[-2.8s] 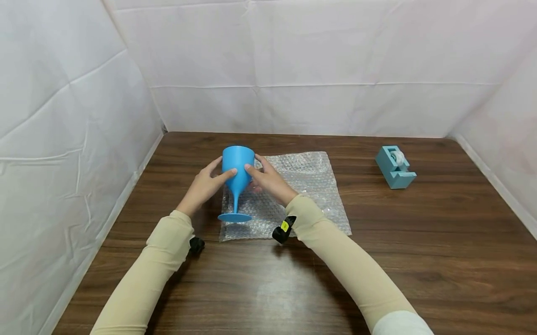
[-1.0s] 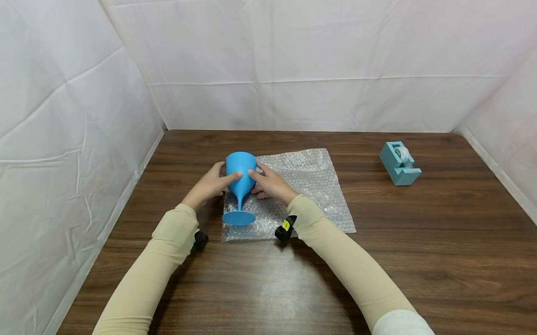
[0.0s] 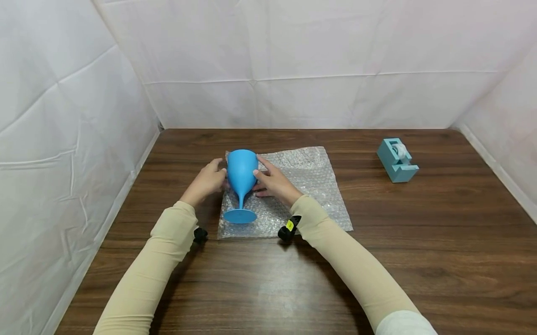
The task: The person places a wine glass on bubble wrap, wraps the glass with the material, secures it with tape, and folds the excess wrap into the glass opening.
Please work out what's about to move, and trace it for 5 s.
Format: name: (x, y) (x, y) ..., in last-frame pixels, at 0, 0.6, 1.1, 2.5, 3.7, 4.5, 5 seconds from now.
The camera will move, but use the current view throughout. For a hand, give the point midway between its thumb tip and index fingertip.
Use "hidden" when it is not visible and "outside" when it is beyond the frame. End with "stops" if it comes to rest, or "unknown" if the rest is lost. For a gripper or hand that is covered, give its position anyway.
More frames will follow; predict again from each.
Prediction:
blue plastic wine glass: (243, 178) (245, 178) (249, 178) (258, 177) (262, 177) (265, 176) (268, 176)
left hand: (228, 163) (229, 165) (235, 168) (245, 167) (251, 163) (256, 161) (259, 163)
right hand: (259, 163) (262, 164) (263, 164) (272, 170) (274, 175) stops

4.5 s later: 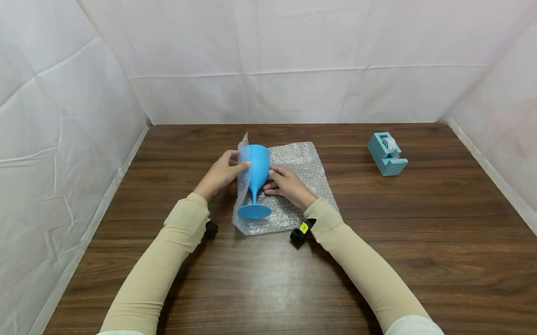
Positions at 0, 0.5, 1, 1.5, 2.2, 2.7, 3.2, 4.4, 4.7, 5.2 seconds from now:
blue plastic wine glass: (257, 172) (259, 172) (262, 171) (263, 172) (266, 170) (267, 170) (270, 170) stops
left hand: (247, 157) (250, 159) (252, 158) (253, 160) (255, 155) (258, 154) (261, 153) stops
right hand: (270, 169) (268, 169) (272, 166) (275, 167) (277, 167) (279, 169) (282, 169) (285, 167) stops

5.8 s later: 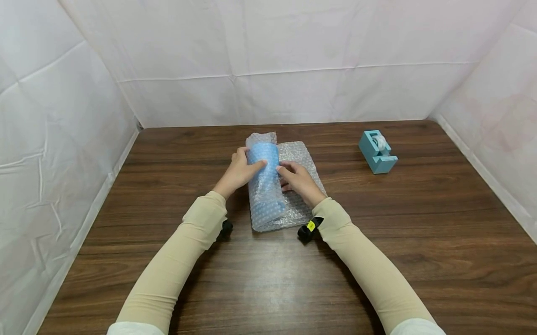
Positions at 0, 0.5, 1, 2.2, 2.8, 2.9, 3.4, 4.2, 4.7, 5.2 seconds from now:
blue plastic wine glass: (267, 171) (269, 170) (271, 170) (274, 170) (277, 169) (277, 169) (278, 169) (279, 169) stops
clear bubble wrap sheet: (276, 188) (278, 187) (280, 186) (282, 185) (284, 184) stops
left hand: (259, 154) (262, 153) (262, 150) (262, 155) (266, 155) (267, 154) (270, 155) (272, 155) (275, 156) (279, 155)
right hand: (280, 165) (281, 159) (285, 158) (286, 157) (290, 159) (291, 160) (293, 161) (295, 164) (297, 165) (299, 169)

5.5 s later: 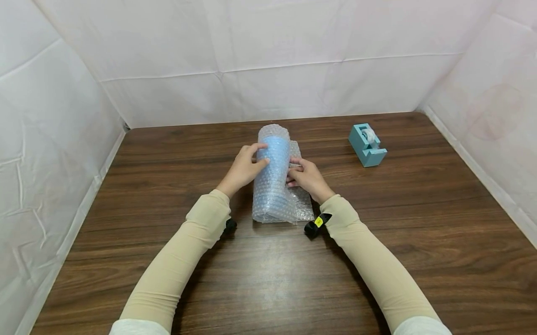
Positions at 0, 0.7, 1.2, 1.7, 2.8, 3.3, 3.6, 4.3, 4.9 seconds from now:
blue plastic wine glass: (274, 167) (276, 167) (279, 167) (282, 166) (287, 166) (287, 166) (282, 165) (273, 165) (263, 163)
clear bubble wrap sheet: (276, 178) (279, 177) (281, 176) (283, 176) (288, 175) (287, 175) (284, 175) (276, 175) (265, 173)
left hand: (271, 153) (274, 150) (272, 150) (275, 154) (282, 154) (280, 154) (274, 150) (264, 146) (255, 146)
right hand: (290, 165) (291, 156) (292, 158) (296, 158) (302, 158) (300, 164) (298, 161) (291, 157) (274, 151)

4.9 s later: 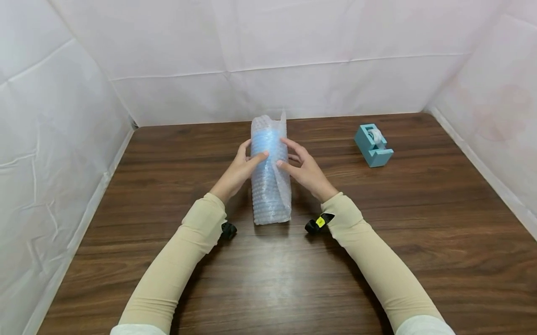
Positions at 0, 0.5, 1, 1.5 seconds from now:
blue plastic wine glass: (269, 162) (261, 164) (256, 165) (265, 165)
clear bubble wrap sheet: (271, 172) (262, 173) (257, 175) (266, 175)
left hand: (261, 145) (257, 148) (251, 150) (260, 151)
right hand: (281, 151) (268, 153) (261, 155) (288, 141)

